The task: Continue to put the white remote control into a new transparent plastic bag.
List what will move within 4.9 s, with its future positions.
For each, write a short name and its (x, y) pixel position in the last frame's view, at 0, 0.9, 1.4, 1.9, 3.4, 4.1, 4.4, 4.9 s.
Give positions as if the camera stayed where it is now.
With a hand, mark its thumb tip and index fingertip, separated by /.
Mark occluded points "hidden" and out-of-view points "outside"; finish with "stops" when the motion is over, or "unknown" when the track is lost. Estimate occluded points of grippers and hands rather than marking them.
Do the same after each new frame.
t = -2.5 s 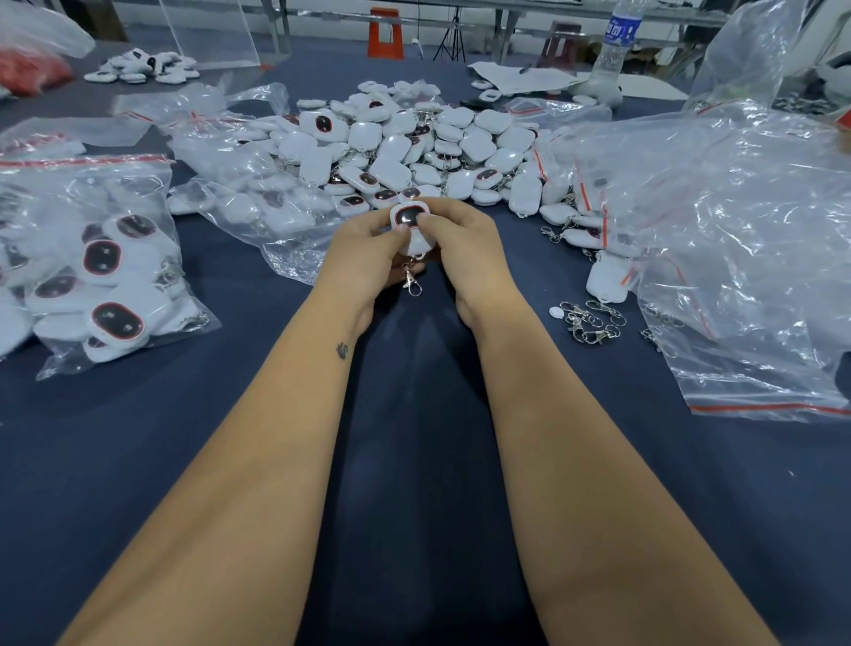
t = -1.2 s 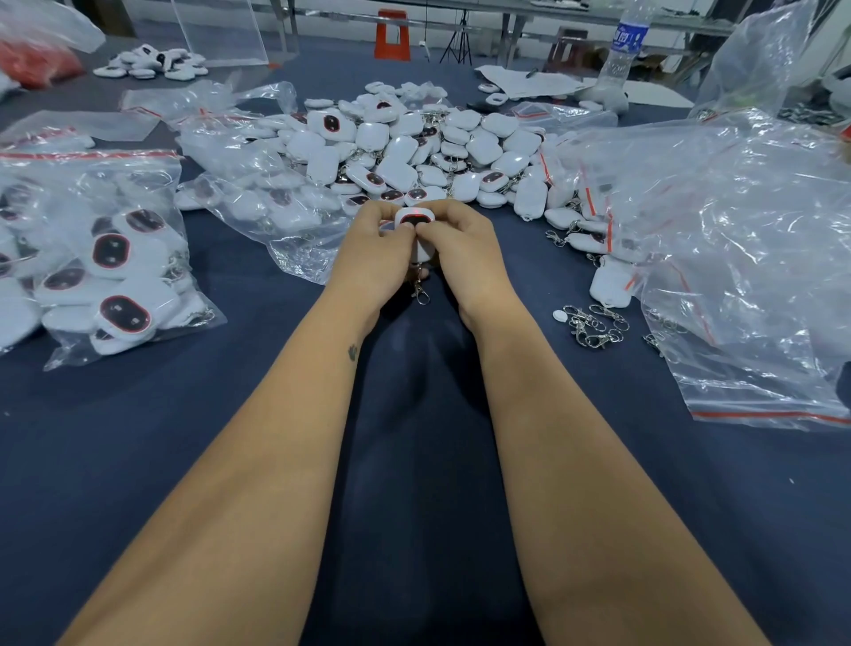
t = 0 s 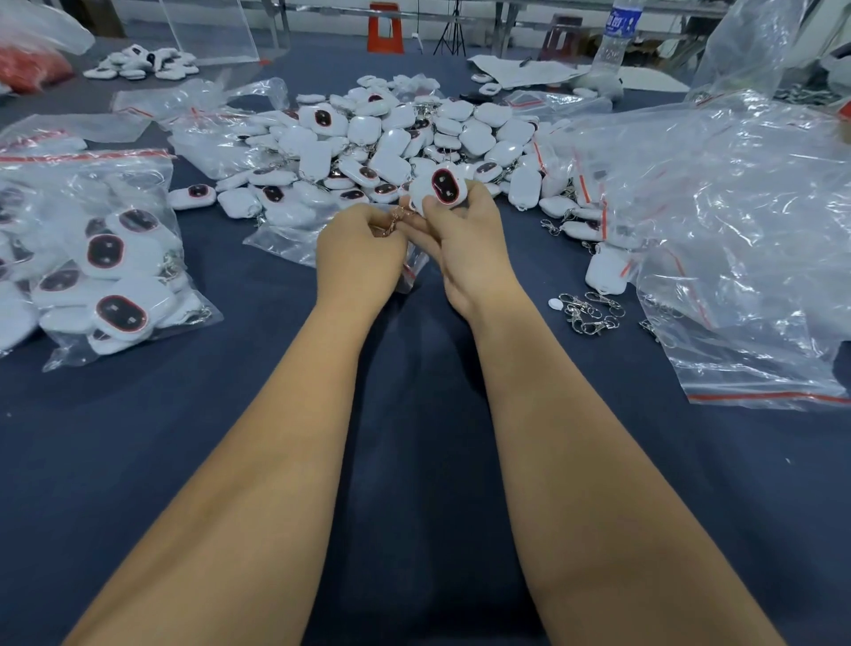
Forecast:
small clear zip bag with red seal: (319, 233) (315, 207) (315, 228) (309, 231) (310, 225) (317, 226) (323, 221) (325, 223)
white remote control with key clasp: hidden hidden hidden hidden (418, 226) (417, 209) stops
left hand: (391, 237)/(405, 229) (289, 195)/(296, 173) (379, 236)/(391, 215) (365, 236)/(378, 215) (391, 234)/(398, 206) (400, 231)/(426, 209) (410, 227)/(429, 219) (414, 217)/(434, 207)
right hand: (427, 200)/(431, 186) (456, 188)/(447, 166) (589, 233)/(625, 217) (502, 209)/(513, 197) (415, 220)/(433, 217) (417, 236)/(417, 202) (418, 226)/(419, 205) (426, 234)/(418, 203)

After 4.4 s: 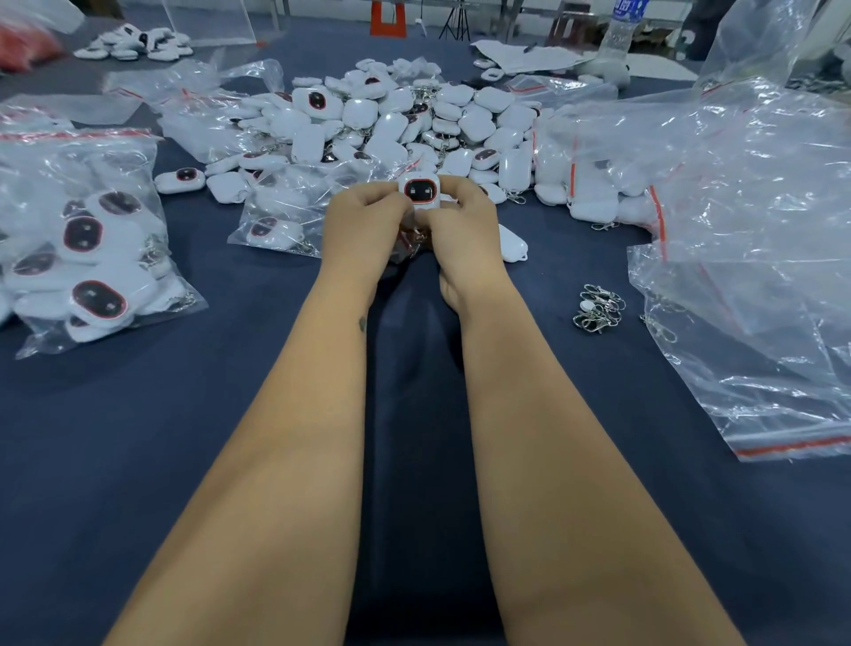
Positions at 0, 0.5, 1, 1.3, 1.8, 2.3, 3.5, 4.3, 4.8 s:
small clear zip bag with red seal: (312, 206) (316, 209) (316, 211) (316, 212) (315, 211) (314, 210) (308, 214) (326, 218) (310, 212)
white remote control without clasp: (511, 245) (511, 245) (511, 245) (511, 245) (511, 245) (511, 245) (511, 245) (515, 192) (570, 224)
left hand: (404, 214)/(424, 206) (409, 204)/(430, 193) (413, 202)/(420, 209) (412, 200)/(423, 208) (414, 200)/(421, 205) (407, 196)/(415, 221) (389, 191)/(400, 170) (392, 232)/(428, 223) (363, 222)/(376, 182)
right hand: (413, 213)/(414, 192) (421, 222)/(413, 190) (424, 208)/(416, 190) (422, 210)/(414, 192) (426, 210)/(413, 190) (418, 211)/(405, 194) (415, 213)/(397, 187) (510, 212)/(518, 179) (454, 231)/(469, 213)

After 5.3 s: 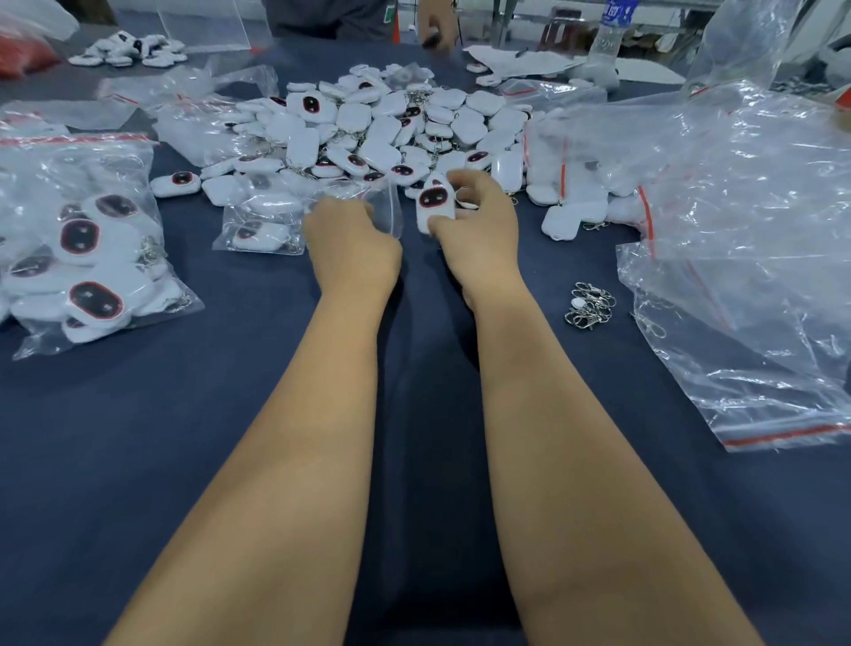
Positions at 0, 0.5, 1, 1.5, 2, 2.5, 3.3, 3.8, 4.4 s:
small clear zip bag with red seal: (300, 213) (304, 214) (308, 214) (313, 218) (315, 217) (315, 221) (315, 221) (320, 217) (328, 217)
white remote control with key clasp: (435, 206) (419, 184) (418, 196) (415, 204) (421, 204) (420, 205) (413, 197) (418, 195) (475, 165)
left hand: (361, 238)/(371, 216) (377, 219)/(393, 197) (386, 233)/(419, 218) (413, 203)/(418, 225) (414, 200)/(419, 225) (415, 205)/(418, 219) (411, 189)/(407, 201) (416, 204)/(410, 214) (419, 234)/(411, 201)
right hand: (443, 224)/(441, 183) (419, 208)/(423, 182) (421, 219)/(418, 188) (412, 228)/(409, 197) (424, 213)/(411, 189) (423, 211)/(409, 188) (421, 215)/(417, 179) (452, 217)/(452, 182) (452, 184)/(460, 180)

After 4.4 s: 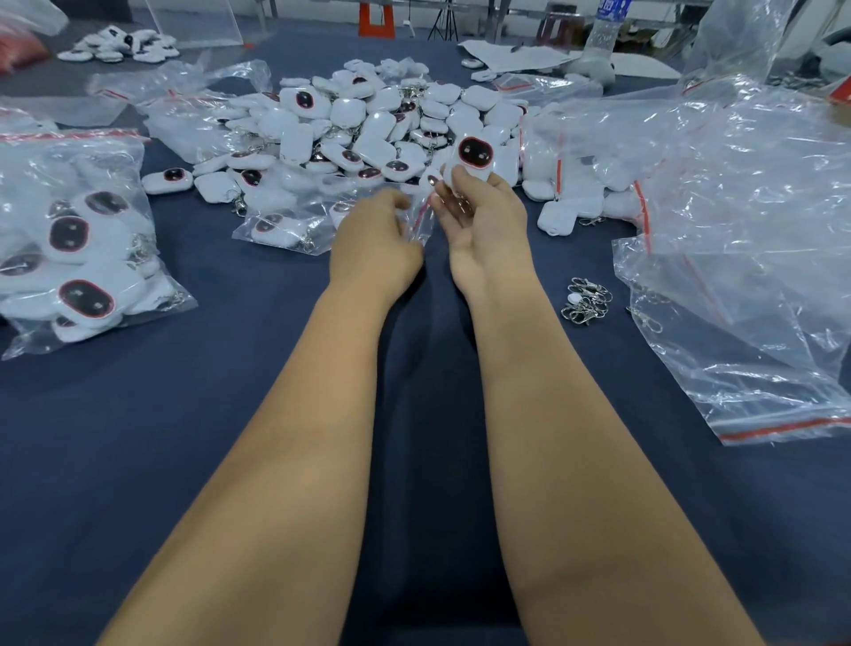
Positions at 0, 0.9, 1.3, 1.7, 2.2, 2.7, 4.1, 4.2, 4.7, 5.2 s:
small clear zip bag with red seal: (323, 213) (321, 207) (325, 180) (318, 206) (278, 202) (295, 207) (283, 216) stops
left hand: (414, 229)/(407, 196) (367, 191)/(362, 169) (300, 164)/(290, 144) (381, 186)/(392, 171) (317, 170)/(326, 137) (353, 170)/(354, 148) (396, 192)/(414, 171) (395, 199)/(408, 173) (414, 192)/(424, 168) (403, 207)/(417, 177)
right hand: (447, 179)/(456, 175) (406, 174)/(409, 237) (459, 202)/(455, 167) (432, 203)/(450, 180) (440, 106)/(464, 78) (415, 158)/(409, 157) (393, 196)/(412, 180) (394, 200)/(402, 190) (410, 205)/(406, 188) (406, 211)/(400, 189)

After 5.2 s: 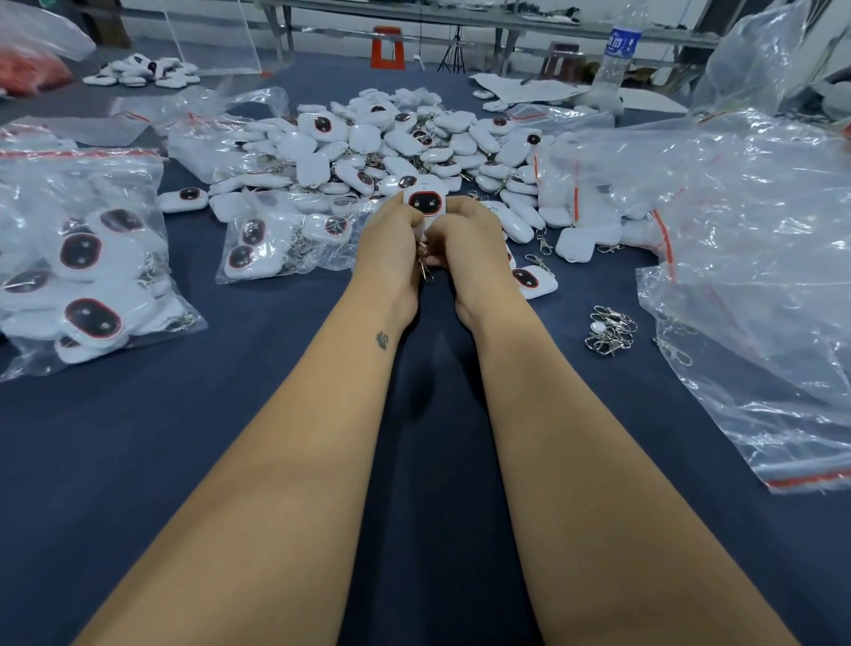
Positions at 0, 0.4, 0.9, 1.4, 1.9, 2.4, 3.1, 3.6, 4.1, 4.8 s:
small clear zip bag with red seal: (298, 237) (298, 237) (298, 237) (298, 237) (298, 237) (313, 243) (311, 210) (304, 242) (288, 241) (288, 241)
white remote control with key clasp: (424, 208) (431, 214) (429, 212) (429, 213) (460, 204) (441, 180) hidden hidden hidden hidden
white remote control with key clasp: hidden hidden hidden hidden hidden hidden (403, 244) (420, 244) (442, 198) (425, 207)
left hand: (421, 230)/(437, 200) (425, 228)/(442, 185) (430, 215)/(447, 197) (423, 218)/(438, 188) (392, 184)/(413, 160) (395, 218)/(403, 248) (277, 164)/(294, 177) (390, 233)/(402, 203) (408, 192)/(411, 148) (417, 214)/(423, 215)
right hand: (424, 234)/(419, 212) (433, 211)/(424, 201) (433, 215)/(420, 201) (435, 227)/(419, 209) (460, 213)/(462, 207) (425, 198)/(440, 184) (453, 210)/(433, 186) (420, 248)/(429, 227) (428, 203)/(437, 190) (429, 241)/(427, 193)

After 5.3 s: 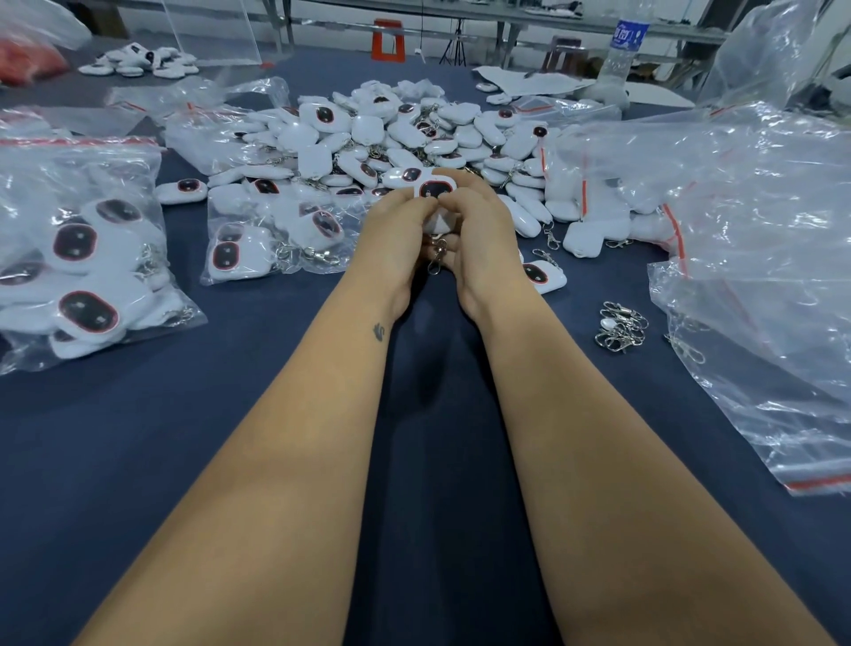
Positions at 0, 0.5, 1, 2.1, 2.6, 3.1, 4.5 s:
white remote control with key clasp: (435, 198) (438, 200) (434, 198) (412, 186) (440, 191) (415, 216) hidden
left hand: (437, 208)/(438, 203) (436, 205)/(441, 193) (426, 198)/(444, 188) (424, 186)/(406, 169) (398, 207)/(370, 183) (382, 193)/(395, 205) (381, 213)/(394, 196)
right hand: (439, 212)/(430, 182) (438, 211)/(428, 182) (435, 208)/(426, 181) (437, 190)/(435, 187) (460, 182)/(455, 188) (425, 188)/(441, 197) (441, 245)/(423, 226)

